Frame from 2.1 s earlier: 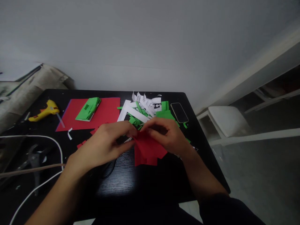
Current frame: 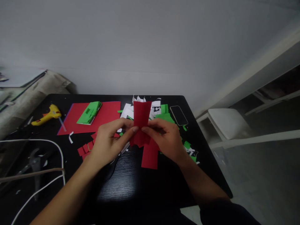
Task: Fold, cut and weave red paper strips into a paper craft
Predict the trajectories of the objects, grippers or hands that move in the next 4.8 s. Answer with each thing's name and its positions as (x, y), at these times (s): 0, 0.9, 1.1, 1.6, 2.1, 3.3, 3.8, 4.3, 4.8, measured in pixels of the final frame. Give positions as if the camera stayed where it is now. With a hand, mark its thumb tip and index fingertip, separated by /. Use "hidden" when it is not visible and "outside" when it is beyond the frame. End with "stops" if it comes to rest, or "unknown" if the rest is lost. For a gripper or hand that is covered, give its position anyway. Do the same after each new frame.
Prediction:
left hand: (136, 127)/(136, 129) (135, 129)/(143, 127) (128, 120)/(128, 109) (138, 127)/(132, 125) (138, 126)/(133, 128) (135, 127)/(134, 131) (133, 127)/(134, 129) (125, 131)/(138, 130) (136, 127)/(135, 130)
right hand: (141, 129)/(142, 127) (145, 127)/(149, 121) (144, 126)/(153, 120) (141, 127)/(144, 122) (141, 127)/(144, 124) (143, 128)/(145, 126) (145, 127)/(144, 125) (142, 128)/(142, 127) (139, 131)/(142, 129)

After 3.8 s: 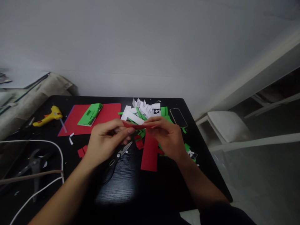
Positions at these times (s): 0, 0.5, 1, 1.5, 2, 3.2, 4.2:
left hand: (134, 129)/(134, 130) (125, 132)/(139, 132) (137, 128)/(135, 132) (136, 128)/(134, 132) (140, 130)/(138, 131) (133, 126)/(133, 129) (135, 125)/(134, 128)
right hand: (145, 129)/(144, 127) (142, 129)/(142, 129) (139, 132)/(142, 131) (143, 131)/(144, 132) (141, 131)/(142, 132) stops

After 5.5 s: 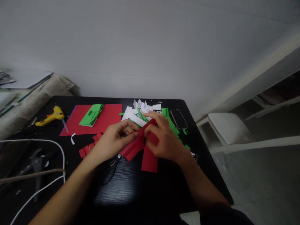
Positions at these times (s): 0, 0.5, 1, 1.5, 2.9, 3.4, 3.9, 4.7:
creased red paper strip: (138, 140) (139, 135) (139, 128) (141, 128) (137, 137) (137, 132) (140, 128) (137, 142)
left hand: (139, 133)/(138, 131) (137, 134)/(138, 126) (135, 129)/(131, 127) (135, 129)/(133, 132) (135, 130)/(138, 136) (136, 138)/(141, 131) (130, 125)/(137, 126) (136, 126)/(136, 124)
right hand: (149, 136)/(146, 137) (147, 135)/(144, 137) (145, 133)/(141, 127) (147, 119)/(140, 125) (140, 131)/(136, 128) (144, 131)/(142, 122) (147, 125)/(147, 121) (144, 129)/(144, 124)

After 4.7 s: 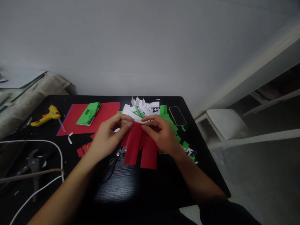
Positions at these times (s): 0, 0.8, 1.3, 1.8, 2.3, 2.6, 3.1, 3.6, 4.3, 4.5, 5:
creased red paper strip: (135, 140) (138, 126) (139, 131) (138, 129) (139, 127) (140, 127) (138, 130) stops
left hand: (133, 123)/(133, 121) (133, 124)/(128, 120) (129, 123)/(127, 111) (125, 121)/(123, 110) (123, 119)/(119, 113) (122, 120)/(118, 114) (123, 125)/(123, 121) (121, 124)/(123, 124) (120, 125)/(121, 125) (118, 126)/(121, 125) (120, 126)/(121, 127)

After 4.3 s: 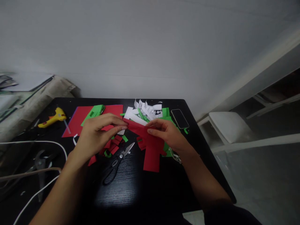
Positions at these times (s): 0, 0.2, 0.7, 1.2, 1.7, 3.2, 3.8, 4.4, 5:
creased red paper strip: (142, 132) (143, 132) (142, 133) (141, 139) (144, 131) (145, 127) (144, 127) (142, 129) (144, 136)
left hand: (125, 127)/(126, 127) (123, 128)/(127, 127) (125, 128)/(126, 129) (124, 131)/(127, 134) (130, 124)/(126, 113) (140, 130)/(139, 135) (140, 128)/(139, 126) (139, 129)/(137, 126) (139, 132)/(137, 126)
right hand: (146, 131)/(146, 128) (147, 132)/(147, 127) (144, 134)/(144, 127) (143, 138)/(139, 137) (140, 134)/(144, 132) (145, 131)/(144, 132) (147, 130)/(141, 129) (146, 130)/(144, 131) (143, 131)/(146, 125)

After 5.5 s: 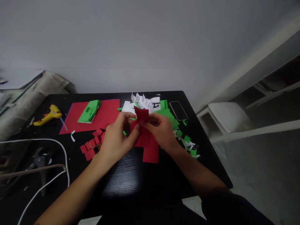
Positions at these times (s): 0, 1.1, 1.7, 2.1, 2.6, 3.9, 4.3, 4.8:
creased red paper strip: (142, 124) (138, 130) (139, 129) (139, 130) (139, 130) (139, 125) (139, 122) (137, 123)
right hand: (138, 123)/(141, 119) (137, 123)/(140, 120) (136, 124)/(139, 119) (137, 123)/(139, 118) (137, 124)/(139, 119) (142, 121)/(140, 124) (143, 121)/(140, 114) (142, 124)/(144, 106)

